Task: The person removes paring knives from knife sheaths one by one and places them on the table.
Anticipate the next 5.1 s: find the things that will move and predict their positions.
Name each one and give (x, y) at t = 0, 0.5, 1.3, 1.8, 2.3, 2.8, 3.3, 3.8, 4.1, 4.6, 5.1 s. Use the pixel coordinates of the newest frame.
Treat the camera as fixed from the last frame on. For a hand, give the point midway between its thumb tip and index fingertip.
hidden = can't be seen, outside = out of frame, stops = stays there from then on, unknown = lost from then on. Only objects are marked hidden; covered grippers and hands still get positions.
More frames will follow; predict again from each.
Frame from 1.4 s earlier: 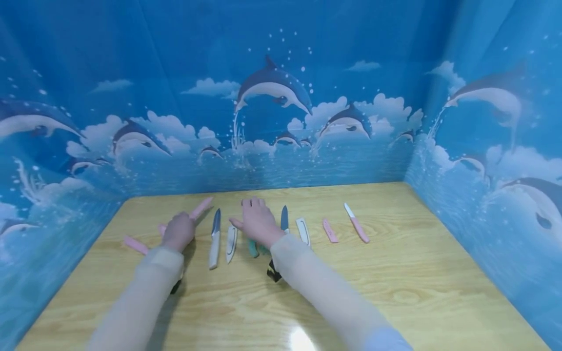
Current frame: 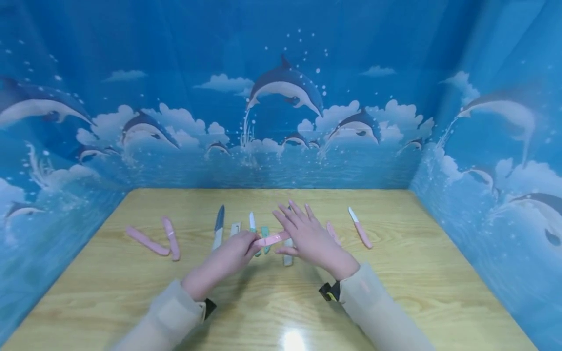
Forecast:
pink paring knife with white blade: (259, 244) (271, 255) (273, 262) (275, 263) stops
pink knife sheath: (278, 238) (288, 251) (289, 259) (289, 260) (289, 262) (289, 263) (290, 263) (291, 262) (293, 261) stops
left hand: (261, 246) (273, 258) (275, 265) (277, 267) stops
right hand: (274, 231) (285, 246) (285, 260) (286, 264) (287, 266) (287, 266) (288, 267) (288, 267) (290, 267) stops

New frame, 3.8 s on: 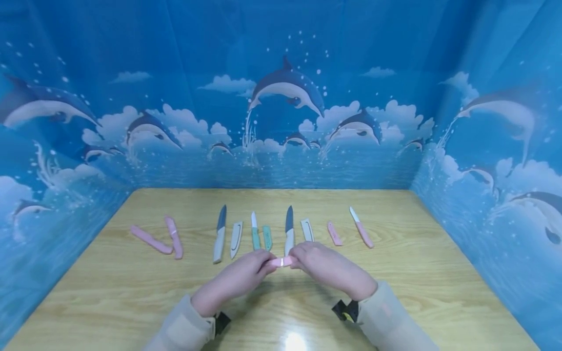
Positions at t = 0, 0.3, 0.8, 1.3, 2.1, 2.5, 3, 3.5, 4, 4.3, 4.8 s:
pink paring knife with white blade: (277, 262) (277, 262) (276, 263) (277, 264) (276, 263) (275, 263) (274, 262) (273, 262) (268, 257) stops
pink knife sheath: (292, 260) (294, 259) (295, 261) (298, 260) (300, 258) (301, 257) (303, 257) (305, 255) (323, 241) (331, 233) (333, 234)
left hand: (278, 267) (278, 266) (277, 268) (277, 269) (276, 268) (275, 267) (275, 267) (275, 266) (269, 261) (267, 260) (272, 261)
right hand: (290, 265) (291, 265) (292, 264) (295, 264) (297, 262) (298, 262) (300, 261) (302, 259) (318, 246) (327, 240) (329, 235)

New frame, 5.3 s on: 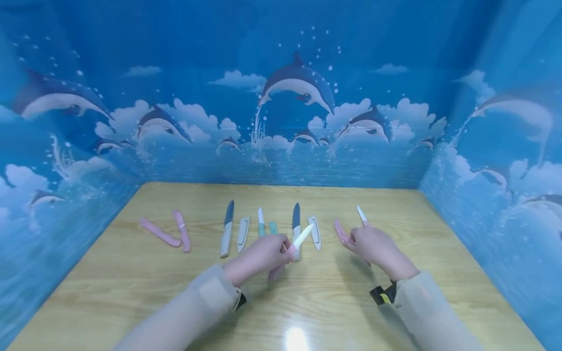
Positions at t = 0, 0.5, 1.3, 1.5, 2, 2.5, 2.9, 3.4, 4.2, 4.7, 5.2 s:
pink paring knife with white blade: (292, 251) (312, 260) (328, 270) (331, 268) (334, 269) stops
pink knife sheath: (348, 243) (356, 260) (361, 267) (361, 269) stops
left hand: (293, 258) (312, 266) (328, 271) (332, 269) (333, 269) (329, 270) (329, 271) (326, 266) (272, 208) (218, 199) (185, 209)
right hand: (346, 244) (350, 258) (354, 259) (356, 262) stops

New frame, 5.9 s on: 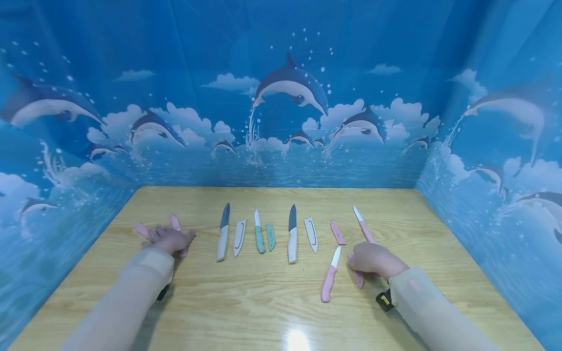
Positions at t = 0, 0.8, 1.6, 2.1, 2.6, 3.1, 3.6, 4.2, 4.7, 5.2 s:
pink paring knife with white blade: (180, 237) (181, 232) hidden hidden hidden (223, 214) (250, 225) (272, 241) (281, 247) (282, 250)
pink knife sheath: (175, 222) (182, 218) hidden hidden hidden (242, 201) (270, 217) (293, 234) (298, 243) (298, 247)
left hand: (183, 241) (175, 231) unknown
right hand: (354, 267) (353, 266) (354, 262) (350, 234) (341, 224) (335, 223) (320, 227) (305, 237) (297, 245) (297, 251)

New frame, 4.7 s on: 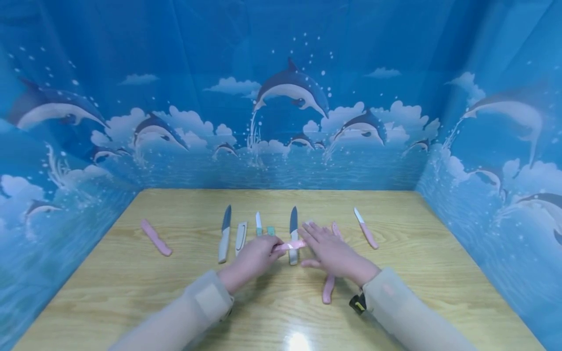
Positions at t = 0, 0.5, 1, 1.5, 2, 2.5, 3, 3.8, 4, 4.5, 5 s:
pink paring knife with white blade: (283, 248) (284, 251) (285, 256) stops
pink knife sheath: (299, 245) (300, 248) (302, 254) (304, 256) (305, 256) (305, 257) (306, 258) (308, 258) (309, 258) (312, 256) (312, 255)
left hand: (284, 251) (287, 254) (285, 260) stops
right hand: (299, 247) (298, 253) (300, 257) (303, 263) (304, 263) (305, 264) (306, 267) (307, 266) (308, 265) (312, 264) (313, 263)

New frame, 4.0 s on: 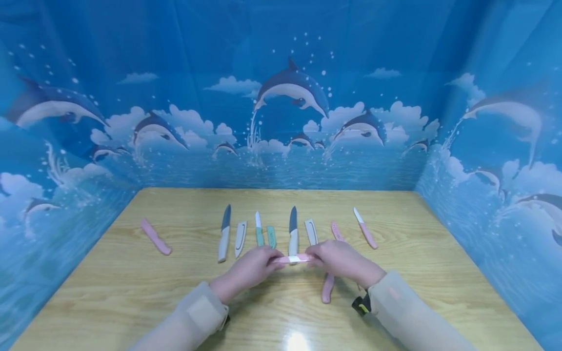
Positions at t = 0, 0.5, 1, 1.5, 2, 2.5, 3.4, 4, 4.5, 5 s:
pink paring knife with white blade: (284, 259) (285, 258) (284, 258) (283, 257) (283, 257) (282, 259) (281, 257) (274, 255) (272, 257) (275, 262)
pink knife sheath: (308, 257) (312, 256) (312, 255) (313, 254) (314, 254) (316, 255) (318, 254) (325, 250) (323, 248) (318, 253)
left hand: (284, 264) (285, 262) (285, 262) (283, 262) (282, 261) (282, 262) (280, 261) (274, 259) (274, 261) (276, 271)
right hand: (307, 264) (311, 263) (312, 263) (313, 262) (314, 262) (318, 262) (319, 260) (326, 256) (323, 252) (315, 260)

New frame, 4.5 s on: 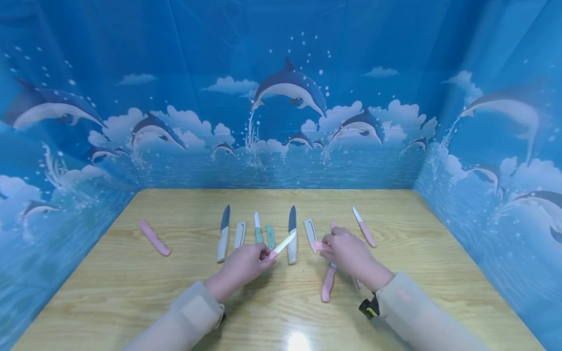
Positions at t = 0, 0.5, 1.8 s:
pink paring knife with white blade: (271, 256) (275, 262) (278, 280)
pink knife sheath: (322, 248) (317, 252) (307, 276)
left hand: (273, 261) (275, 271) (277, 293)
right hand: (322, 251) (315, 259) (307, 285)

